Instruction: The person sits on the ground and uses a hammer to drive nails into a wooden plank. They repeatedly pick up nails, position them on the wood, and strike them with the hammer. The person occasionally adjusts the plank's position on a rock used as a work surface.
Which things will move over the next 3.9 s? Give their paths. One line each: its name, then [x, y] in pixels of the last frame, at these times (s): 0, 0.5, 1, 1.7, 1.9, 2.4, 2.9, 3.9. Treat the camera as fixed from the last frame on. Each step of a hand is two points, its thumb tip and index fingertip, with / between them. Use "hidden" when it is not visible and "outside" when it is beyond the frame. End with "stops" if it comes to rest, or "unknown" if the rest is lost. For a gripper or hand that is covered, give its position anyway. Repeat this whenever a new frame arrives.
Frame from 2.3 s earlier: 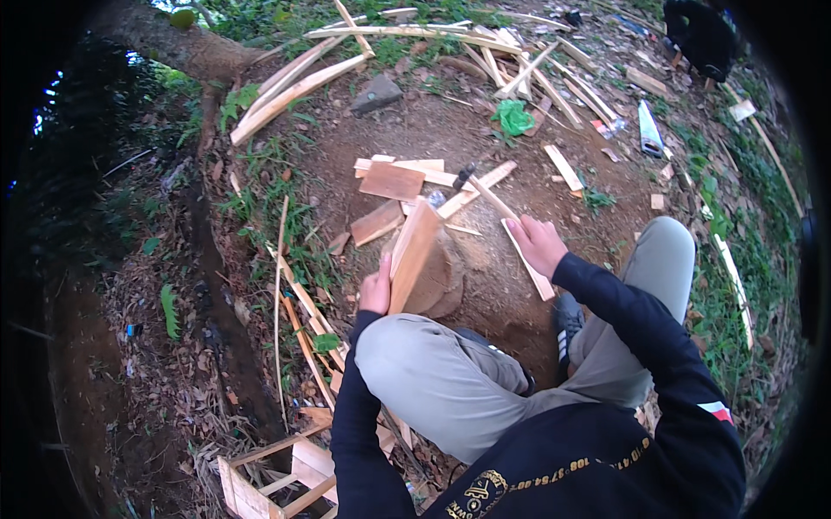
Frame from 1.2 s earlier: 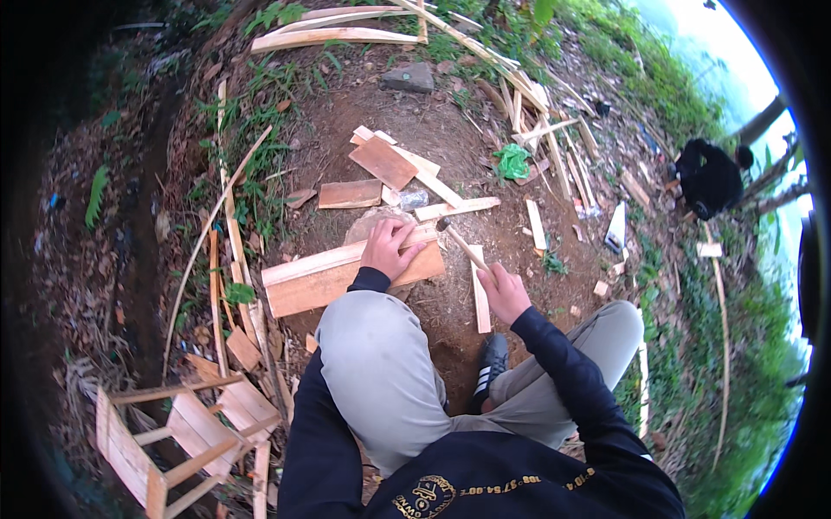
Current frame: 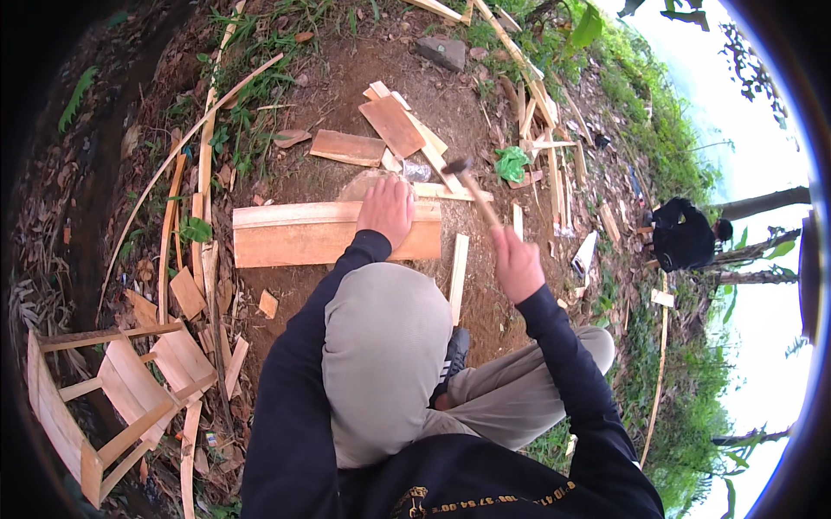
wooden-handled hammer: [479, 200] [505, 179] [465, 229] [464, 231] [474, 205] [460, 234] [492, 227] [537, 212]
wide wooden plank with edge strip: [338, 234] [339, 232] [340, 233] [343, 231] [334, 231] [342, 232] [341, 228] [380, 221]
left hand: [411, 198]/[402, 195] [412, 196]/[401, 194] [415, 198]/[405, 194] [418, 197]/[408, 192] [407, 198]/[398, 195] [412, 199]/[402, 194] [402, 228]/[395, 192] [306, 211]/[293, 198]
right hand: [494, 233]/[503, 247] [504, 222]/[508, 238] [487, 246]/[496, 256] [483, 251]/[493, 257] [482, 241]/[489, 253] [478, 256]/[486, 264] [493, 253]/[488, 274] [484, 254]/[509, 257]

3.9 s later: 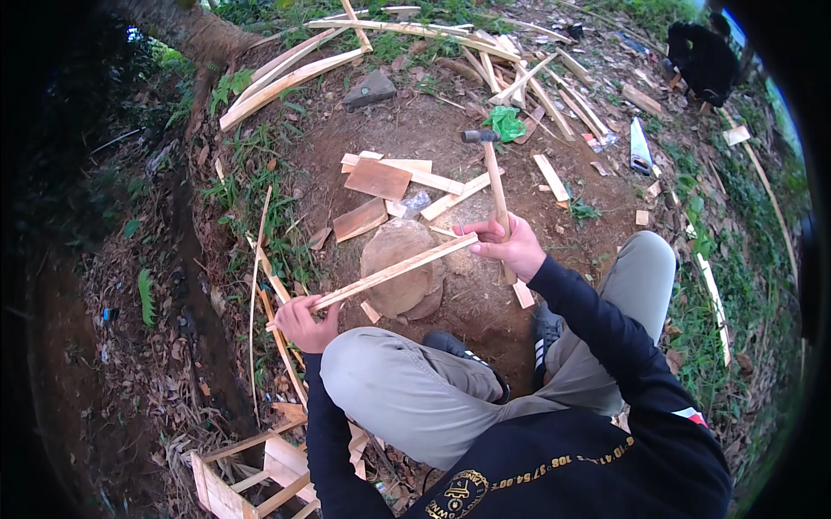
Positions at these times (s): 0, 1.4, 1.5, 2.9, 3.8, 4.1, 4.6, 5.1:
wooden-handled hammer: [495, 179] [470, 103] [446, 108] [470, 214] [461, 208] [470, 212] [477, 235] [487, 273]
wide wooden plank with edge strip: [375, 279] [368, 214] [356, 200] [384, 296] [379, 272] stops
left hand: [334, 298]/[316, 298] [396, 264]/[365, 202] [354, 241]/[334, 201] [425, 267]/[388, 240] [357, 317]/[340, 263] [344, 304]/[341, 249] [409, 252]/[375, 229] [411, 251]/[379, 230]
right hand: [473, 249]/[498, 235] [400, 168]/[444, 166] [396, 156]/[434, 165] [486, 240]/[495, 260] [456, 245]/[471, 241] [457, 255]/[473, 251] [465, 272]/[482, 276] [509, 278]/[527, 298]

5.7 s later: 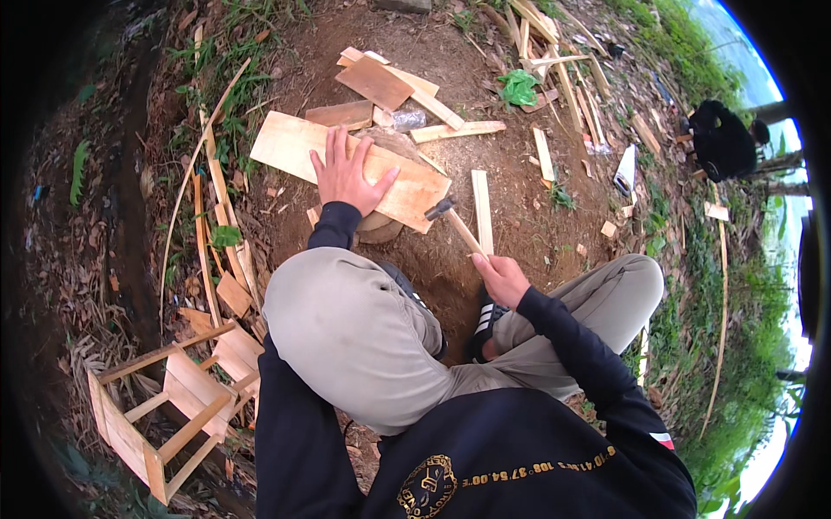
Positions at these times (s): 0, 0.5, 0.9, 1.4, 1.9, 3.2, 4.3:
wooden-handled hammer: [461, 228] [516, 176] [506, 173] [473, 204] [487, 201] [535, 164] [524, 188]
right hand: [488, 241]/[492, 268] [514, 210]/[515, 240] [507, 208]/[510, 237] [502, 220]/[503, 246] [504, 227]/[507, 255] [533, 199]/[527, 227] [528, 223]/[524, 249]

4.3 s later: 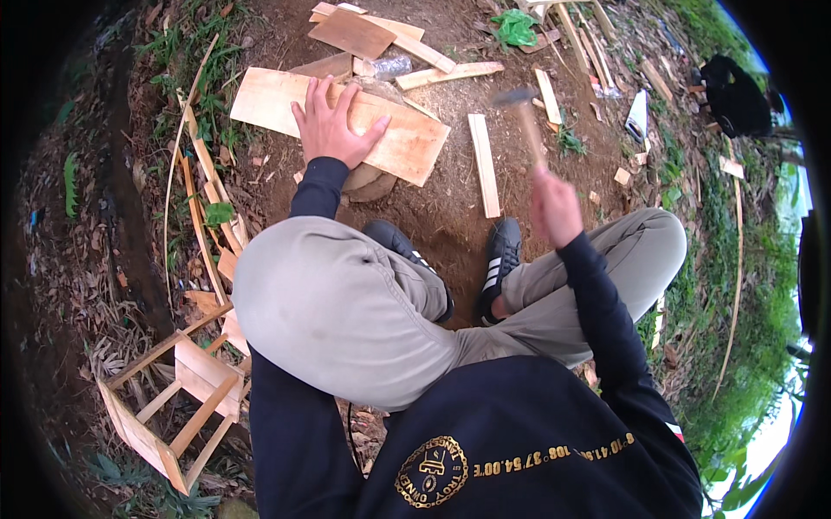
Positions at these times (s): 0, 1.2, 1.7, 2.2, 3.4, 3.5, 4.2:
wooden-handled hammer: [531, 132] [482, 175] [537, 121] [466, 129] [482, 51] [485, 49] [545, 29]
wide wooden plank with edge strip: [340, 123] [348, 120] [347, 119] [347, 118] outside outside [376, 12]
left hand: [386, 120]/[359, 85] [393, 119]/[369, 84] [390, 118]/[363, 82] [347, 134]/[339, 124] [344, 64]/[336, 47] [343, 59]/[336, 45] outside/[365, 20]
right hand: [538, 172]/[534, 201] [505, 204]/[506, 229] [546, 159]/[540, 189] [429, 159]/[444, 170] [402, 109]/[421, 108] [404, 105]/[420, 101] [396, 75]/[439, 75]

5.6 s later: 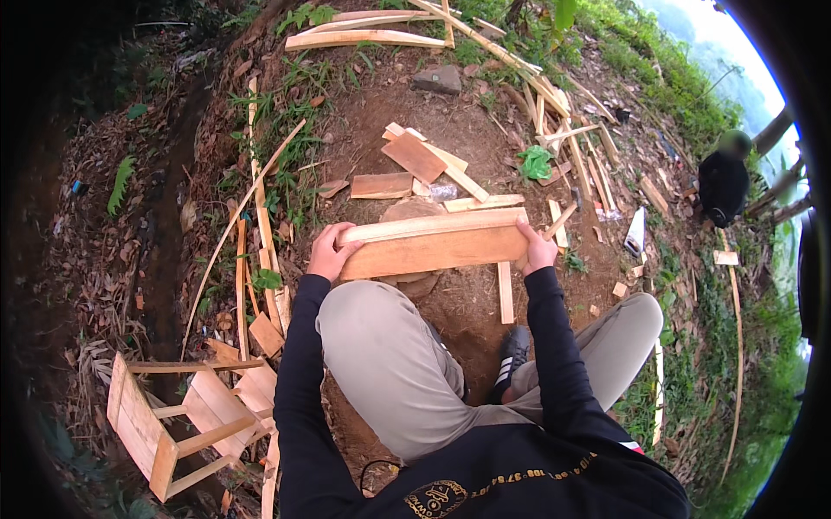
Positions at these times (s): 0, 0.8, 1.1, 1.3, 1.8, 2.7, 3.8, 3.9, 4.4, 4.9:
wooden-handled hammer: [561, 221] [550, 209] [459, 212] [460, 225] [474, 240] [473, 255] [469, 255] [473, 252] [480, 253] [487, 250]
wide wooden plank with edge strip: [434, 243] [428, 252] [421, 257] [420, 260] [419, 262] [415, 275] [416, 274] [420, 273] stops
clear plastic nail cup: [443, 192] [443, 192] [443, 192] [443, 192] [443, 192] [421, 182] [429, 201] [432, 196] [433, 183] [428, 186]
left hand: [360, 241]/[352, 225] [360, 231]/[349, 220] [360, 233]/[353, 217] [365, 229]/[358, 212] [379, 214]/[379, 200] [408, 168]/[399, 169] [425, 193]/[421, 192] [423, 190]/[420, 190] [426, 180]/[423, 181] [422, 171]/[416, 169]
right hand: [520, 216]/[535, 231] [524, 245]/[545, 250] [468, 249]/[484, 243] [471, 266]/[490, 258] [465, 285]/[487, 282] [457, 299]/[482, 296] [453, 296]/[477, 298] [455, 296]/[478, 298] [456, 296]/[478, 296] [463, 298]/[488, 296]

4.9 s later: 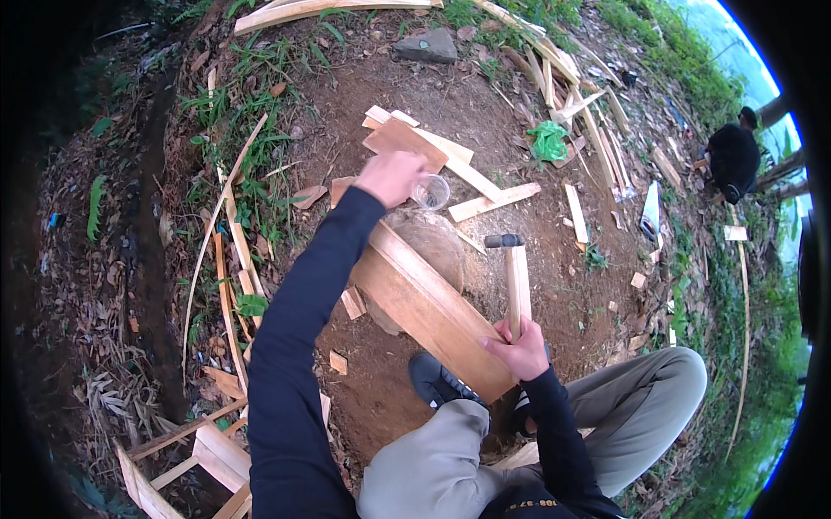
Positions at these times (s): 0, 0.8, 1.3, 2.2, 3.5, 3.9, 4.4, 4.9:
wooden-handled hammer: [512, 280] [392, 269] [417, 271] [553, 232] [553, 225] [558, 228] [558, 227] [548, 237]
wide wooden plank with edge strip: [426, 305] [323, 214] [396, 244] [399, 265] [396, 257] [396, 264] stops
left hand: [424, 174]/[415, 171] [271, 237]/[277, 242] [375, 229]/[366, 235] [421, 255]/[412, 254] [432, 324]/[426, 321] [444, 323]/[437, 321] stops
right hand: [482, 342]/[512, 339] [348, 334]/[375, 343] [375, 320]/[398, 330] [511, 261]/[520, 268] [515, 261]/[537, 267] [520, 263]/[541, 268] [518, 263]/[541, 269] [508, 288]/[535, 289]

